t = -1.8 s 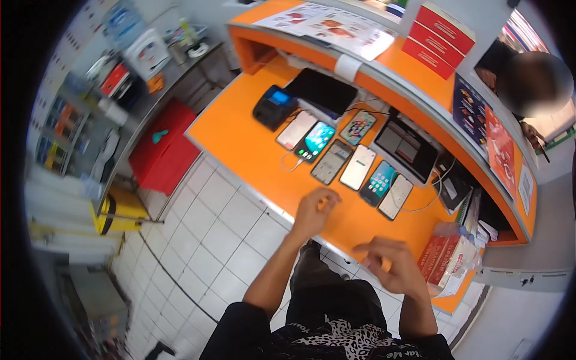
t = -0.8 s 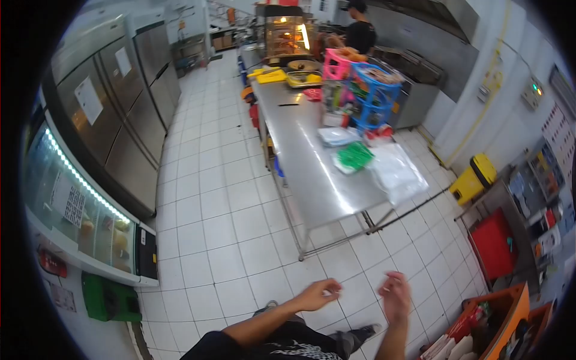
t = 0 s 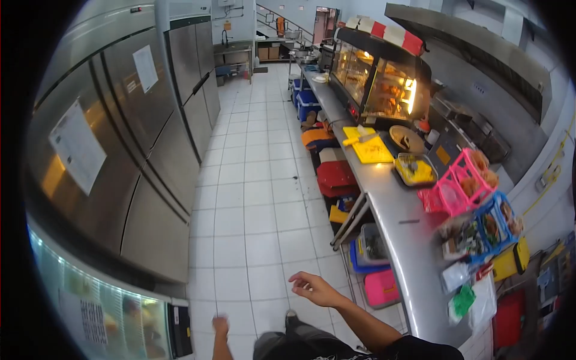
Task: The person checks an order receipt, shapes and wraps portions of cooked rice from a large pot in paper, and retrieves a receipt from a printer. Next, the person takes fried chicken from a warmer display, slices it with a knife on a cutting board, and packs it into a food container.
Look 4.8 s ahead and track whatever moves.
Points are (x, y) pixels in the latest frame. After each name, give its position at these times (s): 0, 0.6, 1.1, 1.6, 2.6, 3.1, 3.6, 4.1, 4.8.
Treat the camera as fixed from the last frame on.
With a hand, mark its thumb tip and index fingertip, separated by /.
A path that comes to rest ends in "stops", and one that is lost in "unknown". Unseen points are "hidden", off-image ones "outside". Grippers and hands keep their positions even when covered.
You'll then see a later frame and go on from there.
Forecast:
torn receipt piece with QR code: hidden hidden hidden hidden (331, 45) (319, 48) (314, 62) (301, 76) (298, 98)
left hand: (228, 321)/(226, 321) (221, 187)/(221, 189) (278, 72)/(278, 72) (327, 41)/(328, 37) (335, 42)/(336, 43) (336, 42)/(339, 42) (337, 44)/(334, 40) (331, 40)/(330, 36) (289, 98)/(298, 101)
right hand: (294, 291)/(291, 283) (269, 124)/(270, 124) (311, 74)/(313, 73) (332, 42)/(336, 38) (334, 45)/(335, 46) (320, 49)/(320, 48) (316, 61)/(316, 63) (305, 74)/(304, 76) (295, 92)/(298, 96)

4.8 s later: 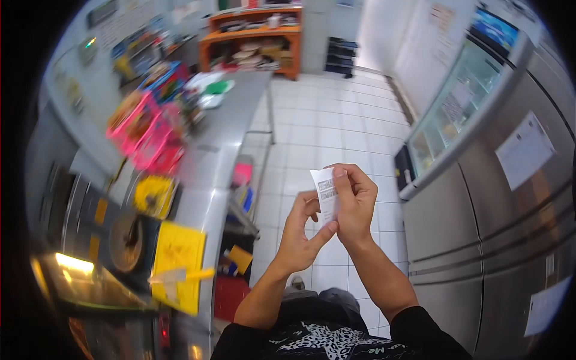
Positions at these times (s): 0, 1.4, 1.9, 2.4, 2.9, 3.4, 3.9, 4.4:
torn receipt piece with QR code: (326, 193) (300, 39) (277, 21) (265, 13) (275, 4) (278, 2) (278, 1) outside
left hand: (339, 225)/(324, 196) (294, 44)/(294, 46) (270, 28)/(272, 29) (258, 17)/(259, 18) (257, 27)/(257, 28) (247, 32)/(243, 32) stops
right hand: (340, 167)/(330, 174) (312, 51)/(312, 51) (283, 25)/(281, 26) (271, 17)/(269, 16) (280, 6)/(279, 5) (282, 3)/(282, 3) stops

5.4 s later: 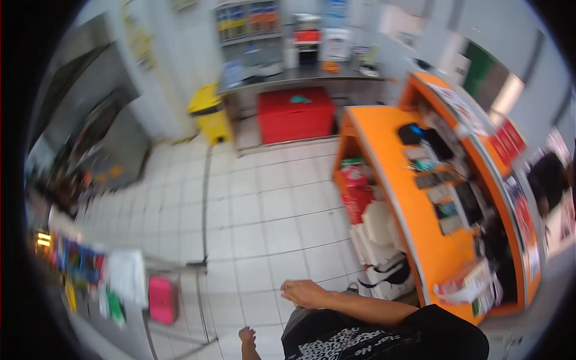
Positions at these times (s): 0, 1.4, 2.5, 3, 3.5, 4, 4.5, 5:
small white paper slip: (462, 130) (462, 130) (462, 130) (409, 124) (333, 198) (239, 313) hidden hidden
left hand: (250, 326)/(249, 324) (338, 189)/(335, 189) (345, 189)/(342, 189) (321, 217)/(316, 217) (342, 202)/(329, 193) (242, 310)/(243, 308) outside outside
right hand: (287, 295)/(292, 293) (465, 195)/(472, 195) (456, 167)/(460, 165) (413, 139)/(412, 136) (338, 199)/(332, 203) (258, 284)/(261, 282) (222, 327)/(223, 325) outside

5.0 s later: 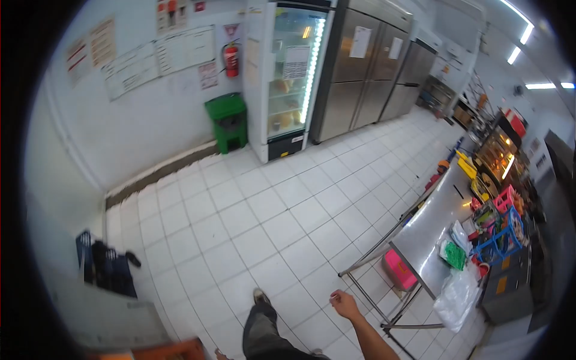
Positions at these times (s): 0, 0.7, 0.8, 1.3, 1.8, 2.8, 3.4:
left hand: (237, 352)/(231, 349) (253, 144)/(246, 140) (240, 133)/(232, 130) (217, 129)/(215, 129) (235, 113)/(232, 117) (220, 94)/(221, 97) (248, 104)/(248, 109)
right hand: (330, 299)/(331, 297) (258, 141)/(246, 145) (242, 135)/(234, 140) (238, 118)/(236, 121) (249, 104)/(247, 108) (238, 93)/(239, 92) (276, 138)/(276, 142)

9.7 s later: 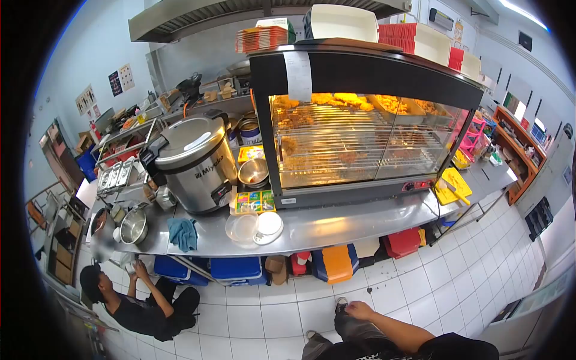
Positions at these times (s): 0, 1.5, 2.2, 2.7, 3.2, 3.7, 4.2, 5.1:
left hand: (294, 359)/(291, 358) (360, 288)/(348, 280) (397, 245)/(379, 224) (365, 239)/(365, 228) (358, 201)/(367, 197) (408, 246)/(406, 215) (424, 289)/(417, 275) outside
right hand: (338, 309)/(342, 310) (365, 286)/(347, 293) (393, 239)/(383, 241) (409, 177)/(390, 168) (360, 191)/(359, 180) (411, 204)/(380, 199) (461, 246)/(439, 236) outside

